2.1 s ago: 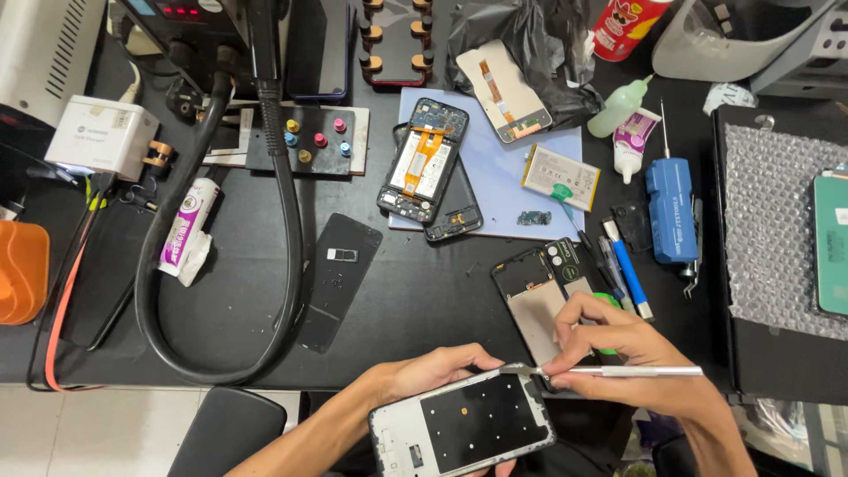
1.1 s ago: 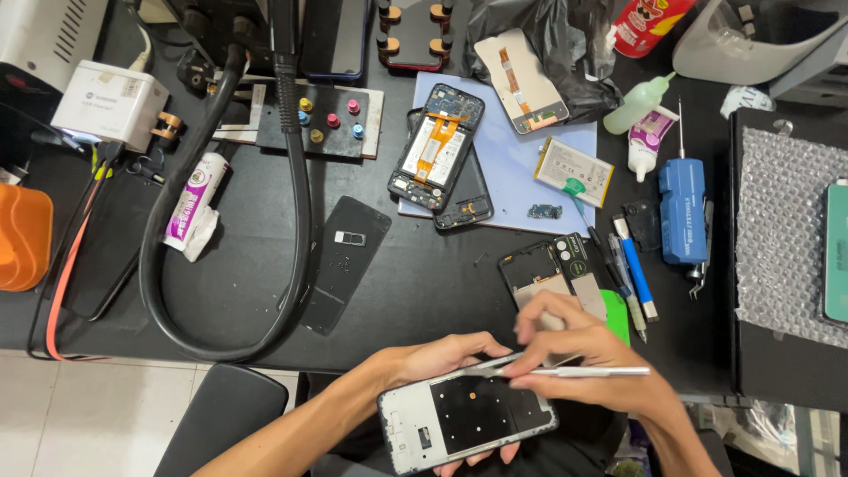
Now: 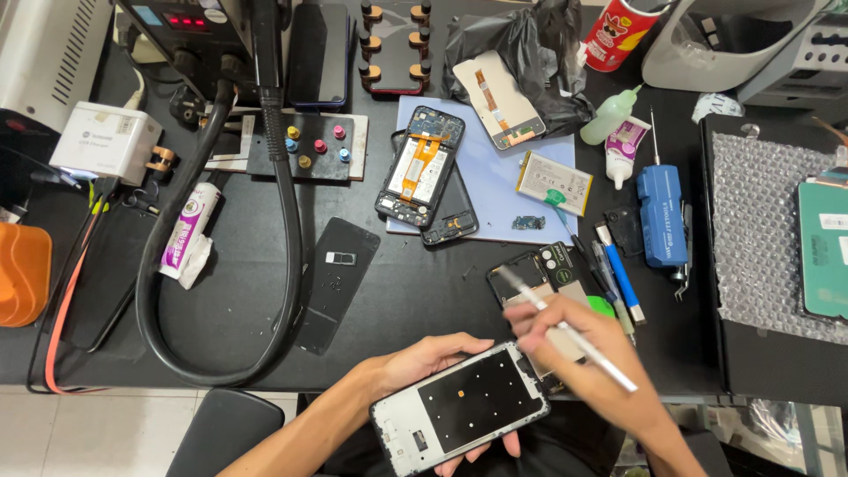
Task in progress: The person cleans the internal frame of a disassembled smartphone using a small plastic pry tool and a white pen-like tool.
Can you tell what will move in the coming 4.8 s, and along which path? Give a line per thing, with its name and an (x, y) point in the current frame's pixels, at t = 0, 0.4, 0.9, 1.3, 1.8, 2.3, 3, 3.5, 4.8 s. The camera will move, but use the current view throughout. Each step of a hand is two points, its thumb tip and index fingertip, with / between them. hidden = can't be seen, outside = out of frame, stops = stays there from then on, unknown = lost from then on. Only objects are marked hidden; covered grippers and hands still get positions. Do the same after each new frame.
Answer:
smartphone frame with white and black plate: (460, 409) (479, 372) (455, 298) (449, 303) (457, 304) (441, 314) (434, 315) stops
silver-white pen-like craft knife: (567, 329) (597, 326) (577, 323) (555, 355) (562, 403) (541, 392) (558, 408) (569, 400) (561, 404)
left hand: (482, 342)/(516, 414) (448, 288)/(492, 339) (458, 302)/(473, 302) (462, 302)/(482, 270) (470, 299)/(486, 266) (455, 306)/(466, 282) (446, 304)/(461, 282) stops
right hand: (530, 343)/(533, 343) (551, 326)/(571, 325) (533, 313)/(553, 318) (529, 357)/(523, 324) (547, 382)/(561, 375) (522, 382)/(529, 369) (533, 383)/(545, 383) (542, 378)/(550, 357) (532, 381)/(543, 367)

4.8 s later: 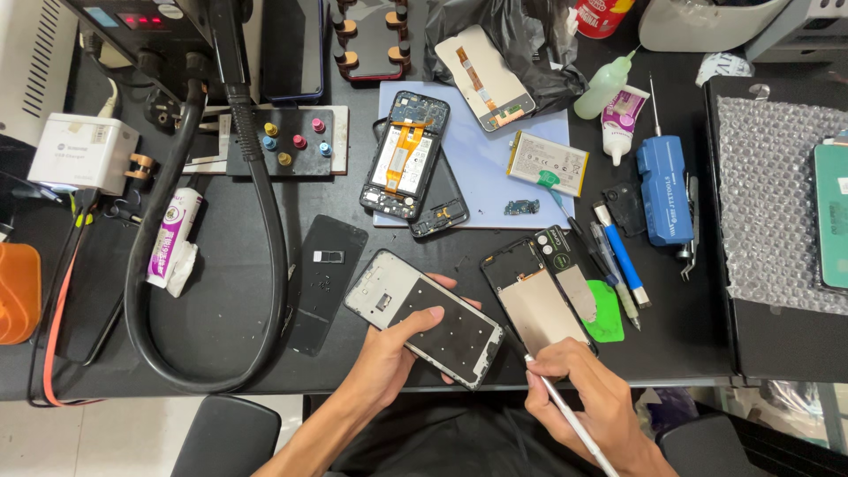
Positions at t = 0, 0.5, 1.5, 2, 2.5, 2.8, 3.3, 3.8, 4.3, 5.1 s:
smartphone frame with white and black plate: (424, 318) (425, 322) (470, 377) (469, 380) (462, 366) (468, 380) (465, 403) (462, 392) (440, 348) (434, 342)
silver-white pen-like craft knife: (560, 404) (571, 407) (545, 401) (526, 377) (536, 389) (537, 389) (554, 382) (564, 377) (534, 413) (546, 410)
left hand: (437, 308)/(452, 281) (434, 310)/(451, 285) (485, 373)/(496, 346) (480, 373)/(494, 348) (475, 365)/(486, 356) (479, 381)/(491, 353) (477, 417)/(505, 394) (474, 397)/(497, 371) (450, 335)/(466, 305) (446, 327)/(460, 299)
right hand: (530, 380)/(540, 366) (529, 377)/(538, 365) (508, 375)/(511, 359) (495, 358)/(501, 343) (503, 370)/(508, 356) (502, 366)/(506, 354) (513, 366)/(515, 344) (527, 360)/(531, 345) (510, 392)/(514, 383) (517, 389)/(526, 380)

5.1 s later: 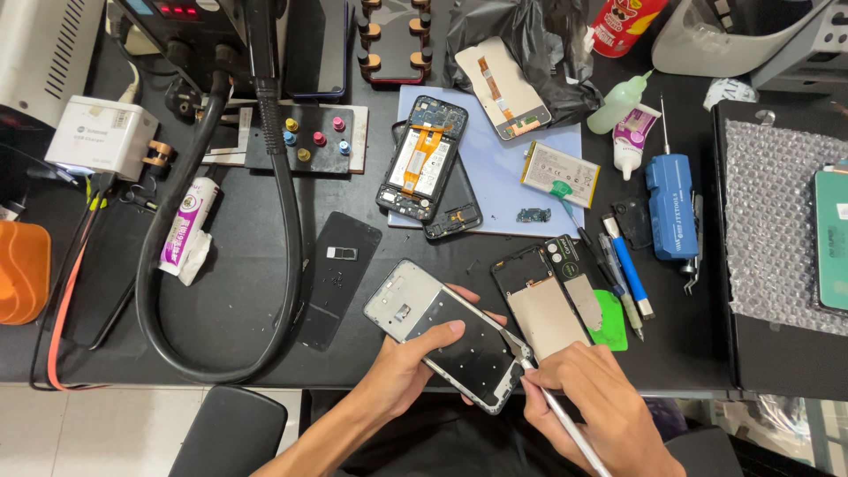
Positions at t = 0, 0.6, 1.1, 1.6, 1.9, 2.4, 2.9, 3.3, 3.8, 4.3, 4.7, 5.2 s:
smartphone frame with white and black plate: (447, 337) (445, 335) (452, 348) (458, 361) (471, 378) (482, 393) (492, 406) (484, 420) (480, 416) (479, 425) (475, 432) (471, 435)
silver-white pen-like craft knife: (556, 408) (561, 407) (564, 408) (551, 411) (546, 409) (549, 404) (565, 404) (591, 391) (618, 398) (592, 408) (580, 429) (563, 436)
left hand: (460, 323)/(473, 296) (458, 324)/(471, 295) (472, 343)/(484, 315) (478, 357)/(491, 327) (488, 374)/(501, 347) (501, 390)/(511, 367) (505, 415)/(523, 387) (492, 450)/(523, 427) (487, 449)/(520, 431) (482, 464)/(509, 457) (472, 476)/(498, 472) (466, 475)/(498, 468)
right hand: (527, 387)/(537, 378) (527, 385)/(538, 374) (514, 384)/(525, 369) (512, 391)/(523, 376) (510, 386)/(520, 373) (506, 379)/(518, 366) (518, 381)/(528, 365) (538, 389)/(545, 377) (563, 382)/(568, 369) (547, 393)/(556, 381) (532, 413)/(534, 395) (531, 420)/(517, 397)

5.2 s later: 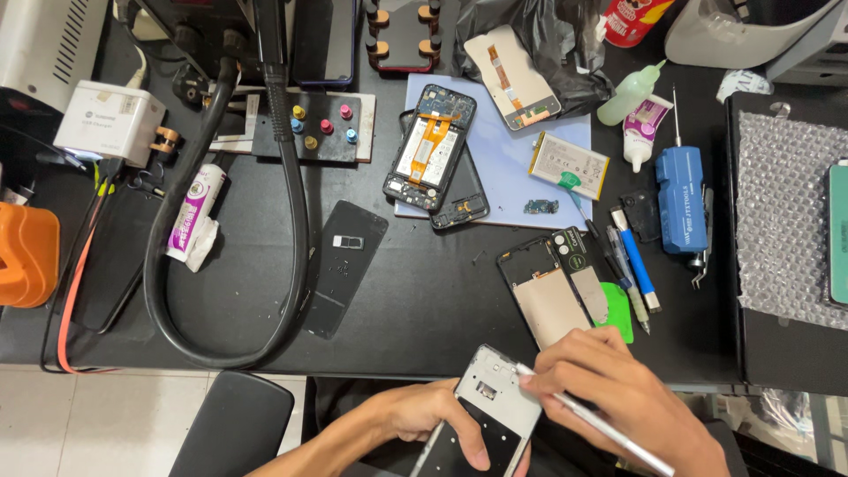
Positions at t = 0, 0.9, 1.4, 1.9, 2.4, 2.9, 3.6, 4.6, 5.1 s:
smartphone frame with white and black plate: (480, 423) (442, 442) (444, 445) (467, 374) (470, 348) (472, 351) (469, 359) (473, 376) (473, 366)
silver-white pen-like craft knife: (584, 415) (602, 366) (590, 378) (715, 274) (682, 269) (669, 277) stops
blue-handled tool with metal ends: (636, 261) (636, 261) (636, 261) (636, 261) (636, 261) (635, 256) (529, 305) (485, 317) (516, 302)
left hand: (475, 461)/(506, 456) (440, 455)/(473, 451) (444, 462)/(469, 464) (474, 378)/(504, 370) (484, 351)/(513, 326) (487, 354)/(526, 324) (478, 363)/(507, 348) (483, 375)/(507, 357) (482, 370)/(506, 354)
right hand: (541, 409)/(528, 386) (562, 387)/(560, 382) (548, 399)/(544, 396) (675, 281)/(676, 276) (673, 280)/(693, 283) (642, 280)/(652, 254) (503, 323)/(501, 309) (467, 326)/(468, 304) (488, 301)/(491, 283)

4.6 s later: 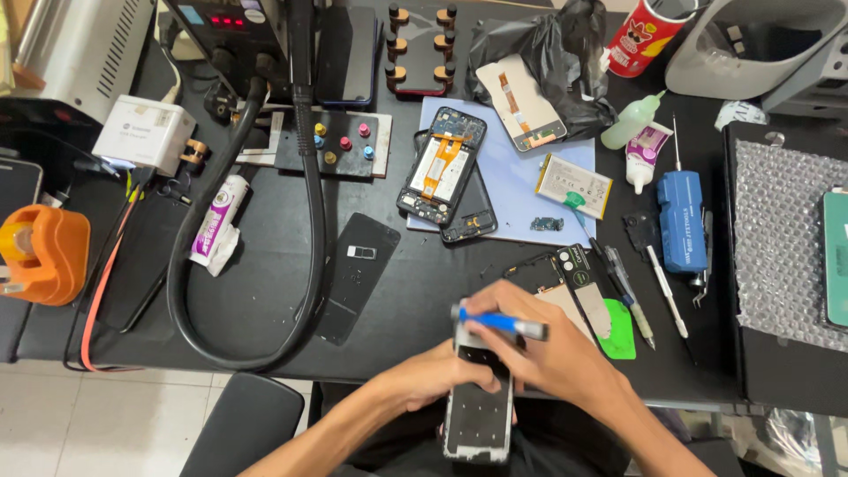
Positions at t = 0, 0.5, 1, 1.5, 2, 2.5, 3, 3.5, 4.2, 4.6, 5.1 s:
smartphone frame with white and black plate: (481, 388) (481, 378) (485, 381) (483, 384) (479, 374) (474, 359) (463, 341) (455, 330) (434, 308) (443, 300) (470, 348)
blue-handled tool with metal ends: (498, 322) (528, 308) (515, 303) (503, 308) (538, 290) (536, 294) (528, 317) (525, 328) (547, 331) (675, 303) (718, 344)
left hand: (491, 387)/(514, 370) (490, 381)/(513, 368) (491, 380)/(514, 362) (492, 383)/(513, 371) (488, 378)/(509, 368) (484, 361)/(506, 347) (478, 340)/(490, 319) (467, 328)/(483, 310) (450, 301)/(467, 274) (454, 289)/(480, 257) (480, 331)/(513, 294)
right hand: (477, 336)/(478, 315) (498, 312)/(501, 295) (485, 310)/(491, 295) (478, 320)/(479, 304) (509, 304)/(514, 292) (506, 302)/(512, 285) (499, 331)/(503, 315) (504, 347)/(510, 334) (518, 352)/(522, 335) (621, 321)/(630, 299) (644, 361)/(661, 340)

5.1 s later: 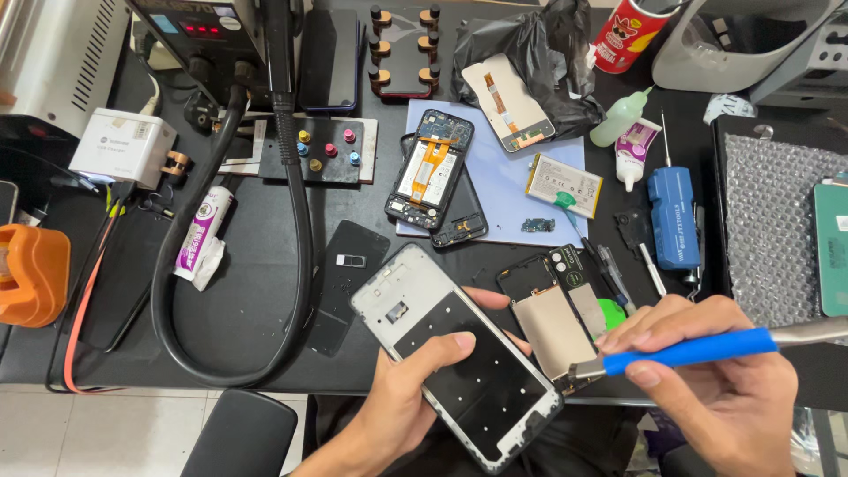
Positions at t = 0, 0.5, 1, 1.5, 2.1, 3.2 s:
smartphone frame with white and black plate: (456, 358) (458, 366) (460, 371) (465, 373) (467, 352) (433, 318)
blue-handled tool with metal ends: (702, 350) (690, 365) (681, 385) (675, 387) (594, 281) (621, 290)
left hand: (465, 341)/(498, 300) (471, 346)/(496, 309) (476, 355)/(500, 314) (481, 357)/(504, 317) (480, 342)/(505, 319) (444, 308)/(468, 288)
right hand: (632, 363)/(649, 342) (626, 378)/(646, 354) (606, 392)/(647, 366) (604, 385)/(646, 370) (581, 313)/(602, 289) outside

